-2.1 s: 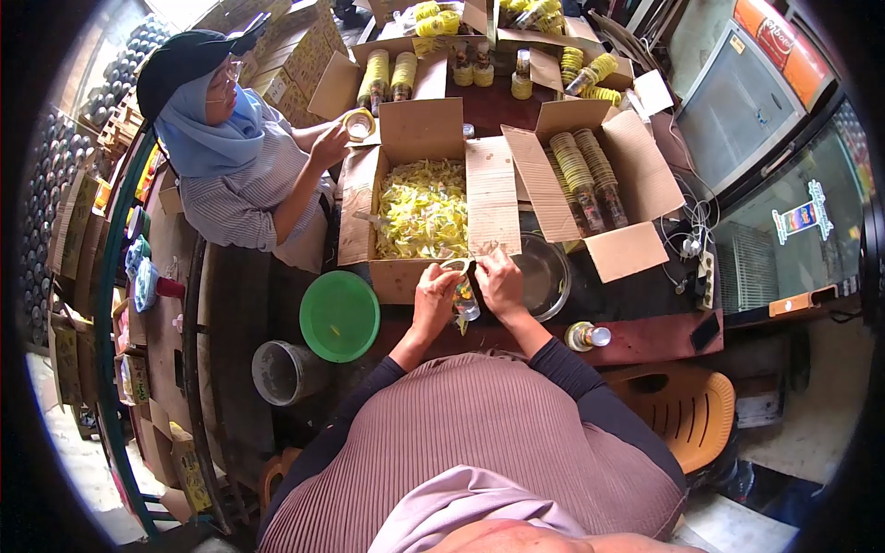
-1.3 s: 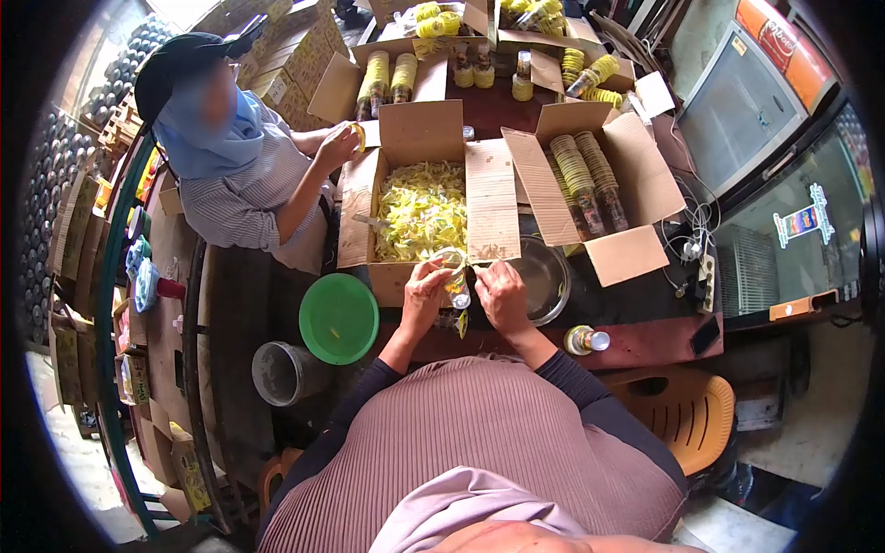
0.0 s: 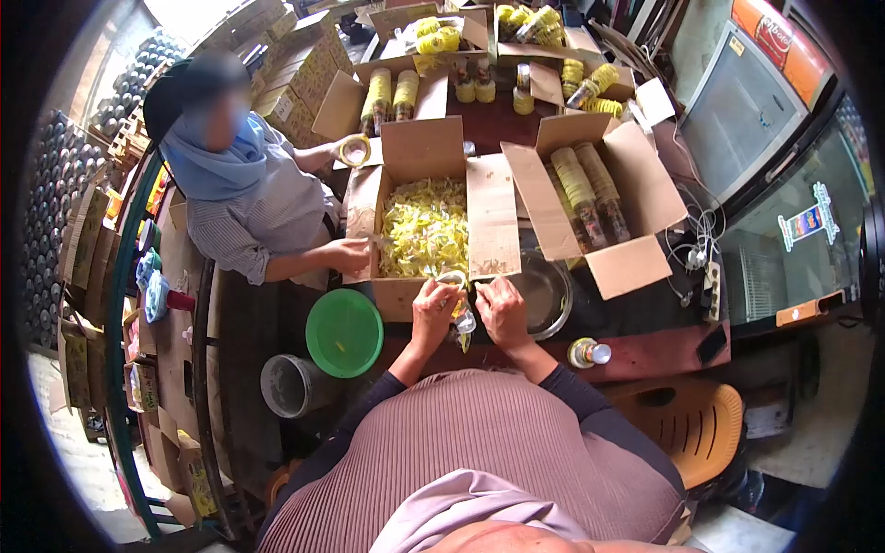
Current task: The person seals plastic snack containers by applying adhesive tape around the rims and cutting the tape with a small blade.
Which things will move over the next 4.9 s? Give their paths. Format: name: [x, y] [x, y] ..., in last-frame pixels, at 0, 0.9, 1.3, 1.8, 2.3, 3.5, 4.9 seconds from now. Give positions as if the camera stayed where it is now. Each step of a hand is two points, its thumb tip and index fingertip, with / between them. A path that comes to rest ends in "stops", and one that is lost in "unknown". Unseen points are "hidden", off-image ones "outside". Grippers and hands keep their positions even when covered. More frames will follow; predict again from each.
small knife: [473, 286] [473, 259] [473, 274] [464, 279] [455, 269] [477, 266] [469, 287]
left hand: [458, 290]/[457, 286] [461, 282]/[462, 277] [459, 280]/[458, 273] [462, 295]/[463, 289] [456, 305]/[442, 275] [468, 306]/[458, 278] [462, 304]/[436, 289]
right hand: [479, 295]/[480, 287] [481, 269]/[482, 266] [482, 280]/[482, 275] [472, 279]/[475, 275] [469, 288]/[471, 284] [488, 285]/[488, 278] [485, 294]/[481, 284]

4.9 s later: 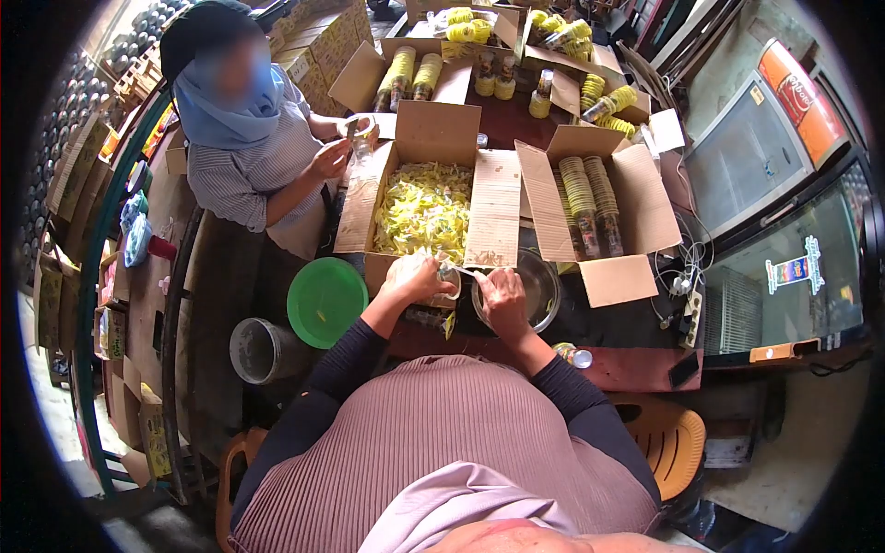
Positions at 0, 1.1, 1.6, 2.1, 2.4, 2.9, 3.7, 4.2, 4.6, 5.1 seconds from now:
clear printed plastic cup with yellow rim: [445, 283] [454, 283] [449, 270] [447, 272] [447, 275] [436, 273] [420, 286] [426, 291] [443, 297] [489, 329]
small knife: [467, 272] [467, 267] [479, 255] [470, 267] [471, 267] [474, 253] [471, 284] [475, 324] [475, 343] [474, 343]
left hand: [458, 288]/[433, 270] [450, 288]/[445, 268] [446, 283]/[445, 253] [444, 284]/[441, 256] [448, 285]/[445, 261] [444, 286]/[432, 253] [411, 269]/[398, 250] [406, 266]/[411, 266] [423, 272]/[434, 277] [470, 317]/[477, 319]
right hand: [483, 282]/[479, 271] [471, 270]/[472, 268] [494, 266]/[494, 262] [478, 271]/[479, 268] [476, 273]/[476, 270] [484, 267]/[486, 262] [478, 288]/[477, 283] [491, 330]/[491, 323] [483, 347]/[488, 338] [488, 347]/[507, 321]

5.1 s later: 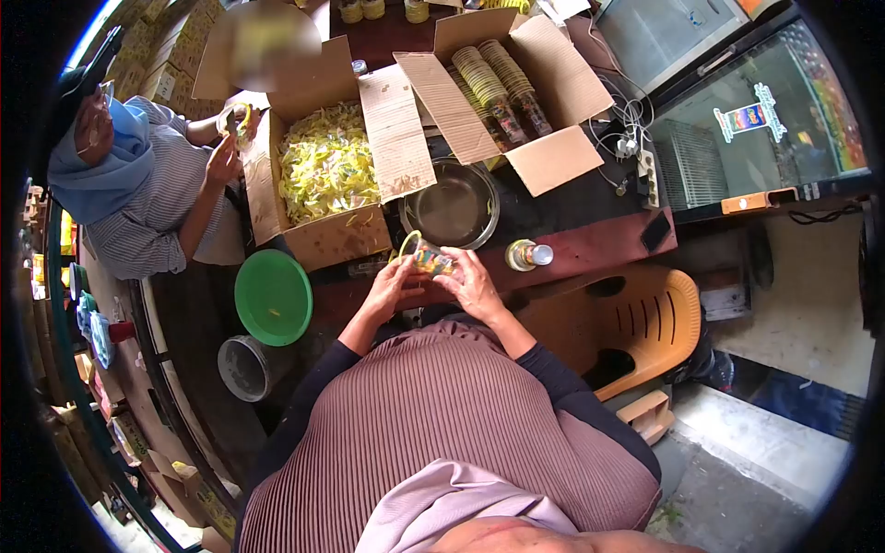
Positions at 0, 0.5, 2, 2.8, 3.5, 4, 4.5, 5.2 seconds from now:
clear printed plastic cup with yellow rim: [430, 259] [543, 256] [550, 276] [514, 273] [365, 289] [344, 317] [327, 309] [311, 279]
small knife: [425, 275] [424, 275] [424, 275] [424, 275] [424, 275] [423, 274] [434, 283] [335, 239]
stack of yellow-rimmed plastic cups: [524, 254] [524, 254] [525, 263] [494, 235] [333, 237] [320, 267] [316, 252] [300, 220]
left hand: [406, 254]/[416, 252] [393, 262]/[399, 256] [485, 280]/[483, 274] [503, 259]/[460, 205] [321, 238]/[327, 214] [278, 267]/[317, 242] [284, 255]/[283, 225] [280, 234]/[259, 207]
right hand: [436, 279]/[445, 244] [549, 262]/[559, 243] [552, 285]/[559, 264] [515, 291]/[525, 267] [424, 269]/[422, 260] [432, 282]/[440, 270] [430, 279]/[436, 275] [349, 244]/[340, 235]

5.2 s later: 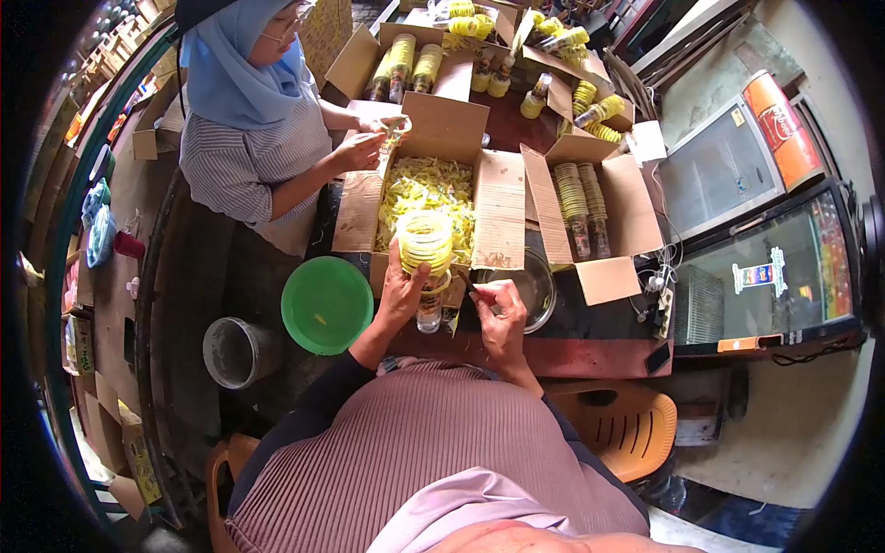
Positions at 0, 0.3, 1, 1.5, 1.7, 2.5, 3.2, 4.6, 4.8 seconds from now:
clear printed plastic cup with yellow rim: [430, 308] [402, 324] [416, 326] [415, 327] [419, 323] [420, 330] [418, 327] [420, 328] [415, 320]
small knife: [469, 285] [463, 281] [469, 289] [475, 288] [482, 266] [476, 285] [482, 283] [486, 294] [487, 305]
stack of yellow-rimmed plastic cups: [426, 253] [429, 265] [454, 288] [455, 287] [449, 277] [457, 283] [458, 282] [464, 292] [456, 281]
left hand: [425, 258]/[398, 223] [410, 245]/[412, 232] [450, 265]/[453, 259] [444, 260]/[461, 274] [437, 251]/[456, 270] [450, 261]/[460, 266] [446, 261]/[458, 266] [452, 267]/[467, 281] [441, 256]/[461, 271]
right hand: [479, 293]/[479, 284] [484, 282]/[480, 275] [488, 285]/[487, 278] [492, 285]/[492, 277] [499, 273]/[498, 267] [496, 281]/[493, 275] [502, 280]/[499, 274] [501, 293]/[499, 285] [506, 298]/[503, 293]

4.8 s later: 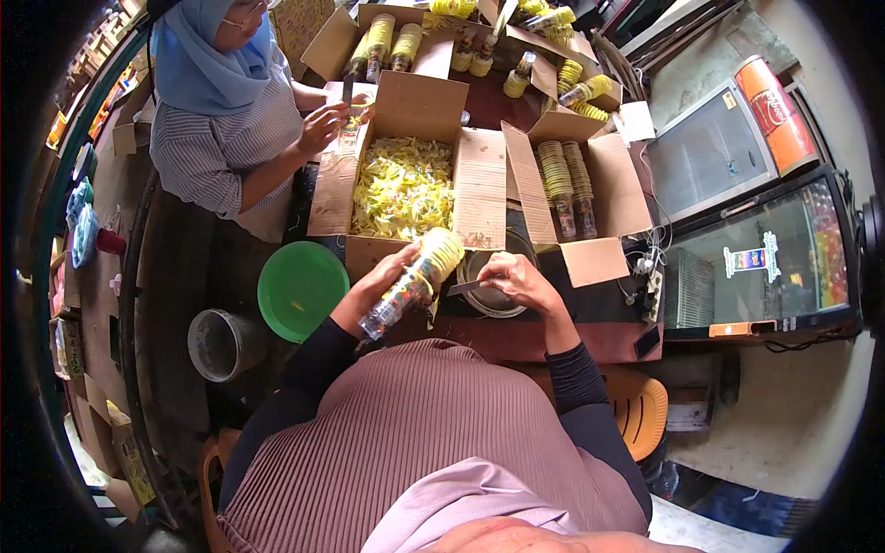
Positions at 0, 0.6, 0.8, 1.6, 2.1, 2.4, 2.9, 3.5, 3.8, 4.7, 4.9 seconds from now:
clear printed plastic cup with yellow rim: [391, 304] [384, 302] [386, 305] [412, 297] [418, 302] [456, 301] [539, 333] [543, 338] [548, 340] [546, 337] [554, 336]
small knife: [465, 288] [457, 275] [453, 262] [469, 313] [479, 325] stops
stack of yellow-rimmed plastic cups: [431, 263] [426, 259] [430, 260] [428, 240] [432, 250] [445, 249] [516, 297] [533, 336] stops
left hand: [415, 237]/[437, 252] [408, 236]/[430, 251] [410, 235]/[431, 248] [404, 241]/[424, 213] [409, 255]/[425, 223] [433, 256]/[432, 221] [501, 308]/[500, 294] [524, 358]/[513, 332] [520, 351]/[512, 322] [532, 354]/[533, 320] [536, 353]/[540, 320]
right hand: [484, 280]/[481, 274] [477, 271]/[474, 265] [475, 262]/[473, 255] [484, 319]/[483, 311] [475, 332]/[493, 316] [448, 323]/[457, 286] [544, 339]/[552, 327] [544, 330]/[558, 324] [583, 298]/[602, 280] [554, 337]/[561, 314] [567, 341]/[568, 324]

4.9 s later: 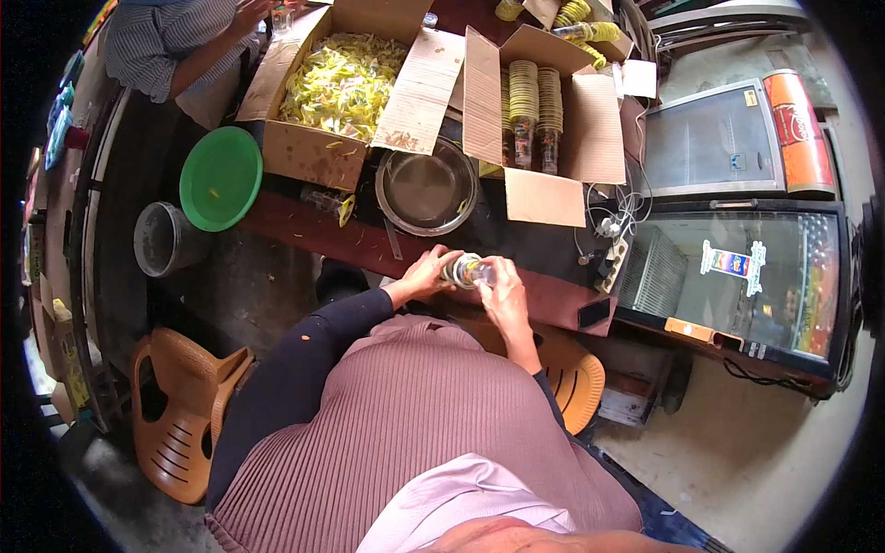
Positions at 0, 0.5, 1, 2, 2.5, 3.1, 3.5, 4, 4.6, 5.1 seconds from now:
clear printed plastic cup with yellow rim: [477, 272] [467, 268] [526, 268] hidden hidden hidden hidden hidden hidden hidden
stack of yellow-rimmed plastic cups: [455, 271] [453, 267] [465, 263] [476, 252] [474, 275] [459, 266] [457, 267] [443, 264] [452, 268] [452, 268]
clear printed plastic cup with yellow rim: [329, 202] [329, 202] [329, 202] [329, 202] [329, 202] [329, 202] [329, 202] [337, 206] [340, 213] [318, 180]
left hand: [452, 286]/[463, 249] [450, 275]/[462, 247] [458, 275]/[464, 245] [480, 267]/[479, 236] [464, 282]/[475, 254] [456, 277]/[467, 249] [445, 284]/[460, 246] [330, 218]/[339, 189] [323, 215]/[342, 196] [305, 190]/[310, 155]
right hand: [481, 278]/[487, 258] [466, 275]/[474, 252] [528, 275]/[556, 263] [462, 276]/[486, 245] [460, 289]/[485, 246] [466, 276]/[466, 249] [465, 272]/[479, 247] [428, 271]/[444, 275] [409, 267]/[416, 274] [394, 249]/[410, 247]

